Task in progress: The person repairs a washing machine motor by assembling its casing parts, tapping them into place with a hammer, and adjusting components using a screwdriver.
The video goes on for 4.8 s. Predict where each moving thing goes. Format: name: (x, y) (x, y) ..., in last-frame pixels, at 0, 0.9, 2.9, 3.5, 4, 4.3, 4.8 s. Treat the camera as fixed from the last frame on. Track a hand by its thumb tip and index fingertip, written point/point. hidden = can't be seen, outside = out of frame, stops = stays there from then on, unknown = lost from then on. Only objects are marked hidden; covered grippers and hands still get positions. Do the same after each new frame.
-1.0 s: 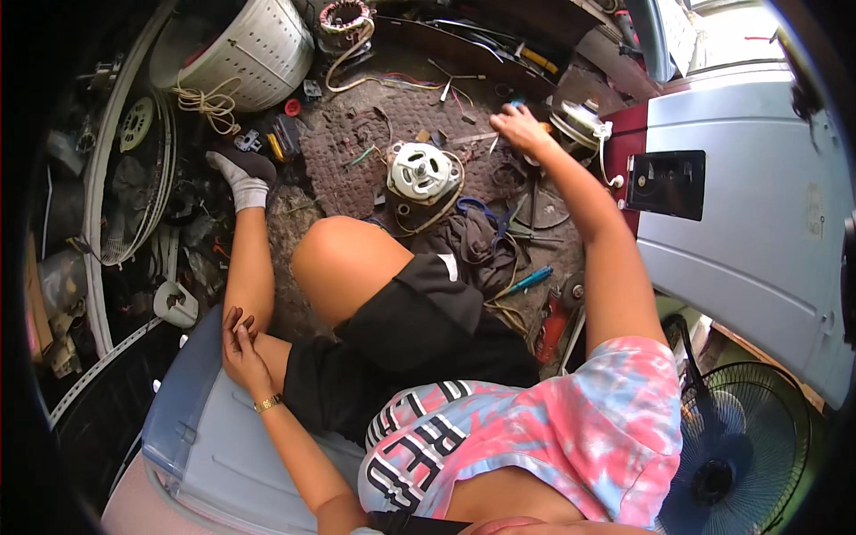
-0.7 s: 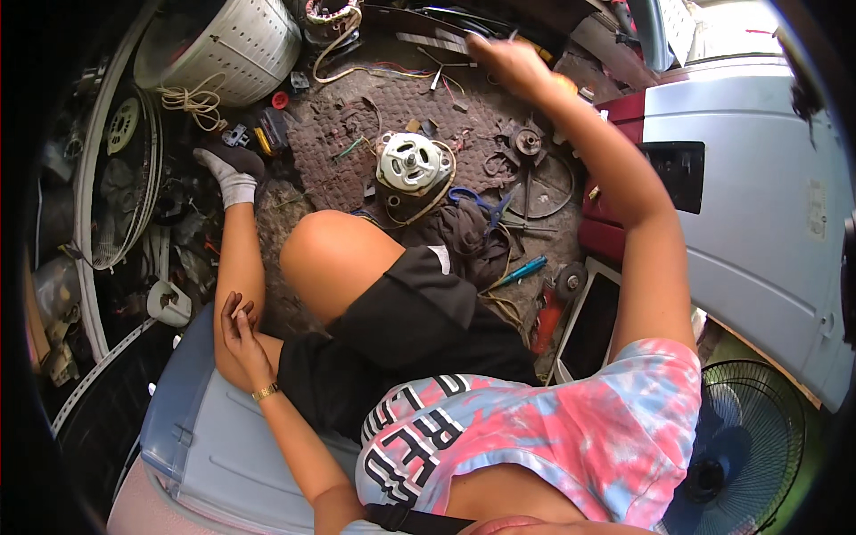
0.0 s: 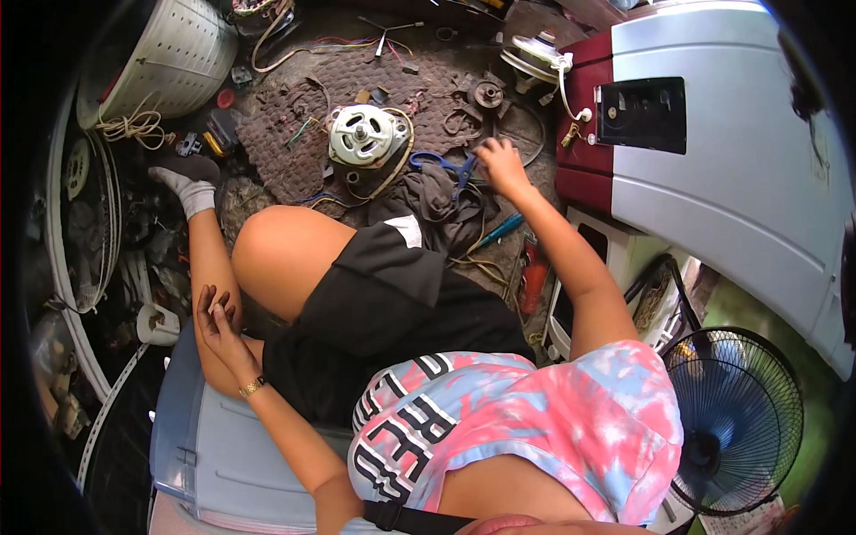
blue scissors and long metal tool bunch: (464, 171) (401, 180) (365, 143) (367, 109) outside hidden hidden
teal-handled knife: (498, 233) (498, 233) (603, 116) (383, 116) outside hidden hidden
left hand: (216, 300)/(209, 284) (413, 146)/(410, 119) (374, 106)/(374, 119) (373, 103)/(385, 104) (407, 83)/(406, 83) (392, 70)/(394, 64) (137, 292)/(118, 259)
right hand: (482, 164)/(477, 152) (492, 84)/(501, 74) (620, 137)/(608, 112) (394, 155)/(384, 128) outside (459, 25)/(451, 5) (433, 204)/(439, 172)

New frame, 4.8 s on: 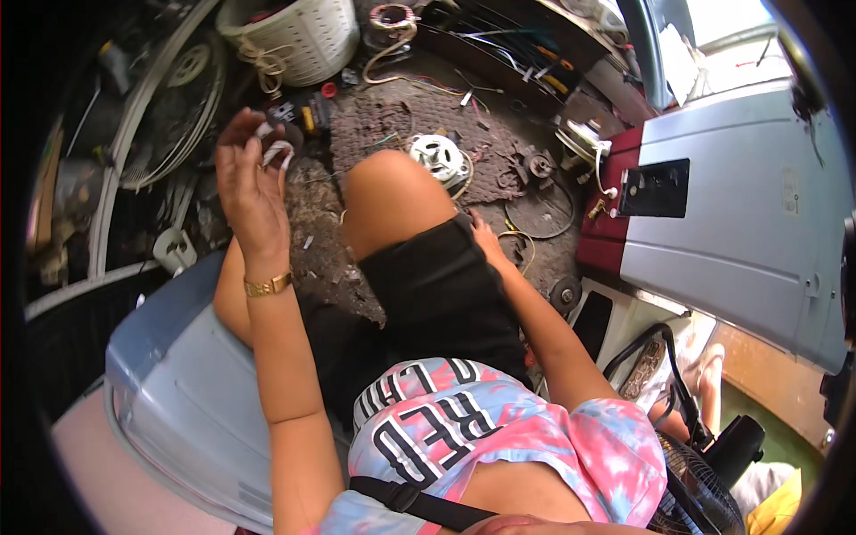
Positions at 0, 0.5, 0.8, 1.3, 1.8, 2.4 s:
left hand: (257, 139)/(253, 113) (274, 315)/(262, 300) (276, 281)/(264, 260) (321, 236)/(313, 218) (398, 247)/(388, 229) (389, 195)/(394, 177)
right hand: (462, 239)/(474, 214) (457, 289)/(461, 266) (481, 284)/(485, 262) (684, 133)/(683, 114) (435, 174)/(460, 157) (415, 156)/(447, 139)

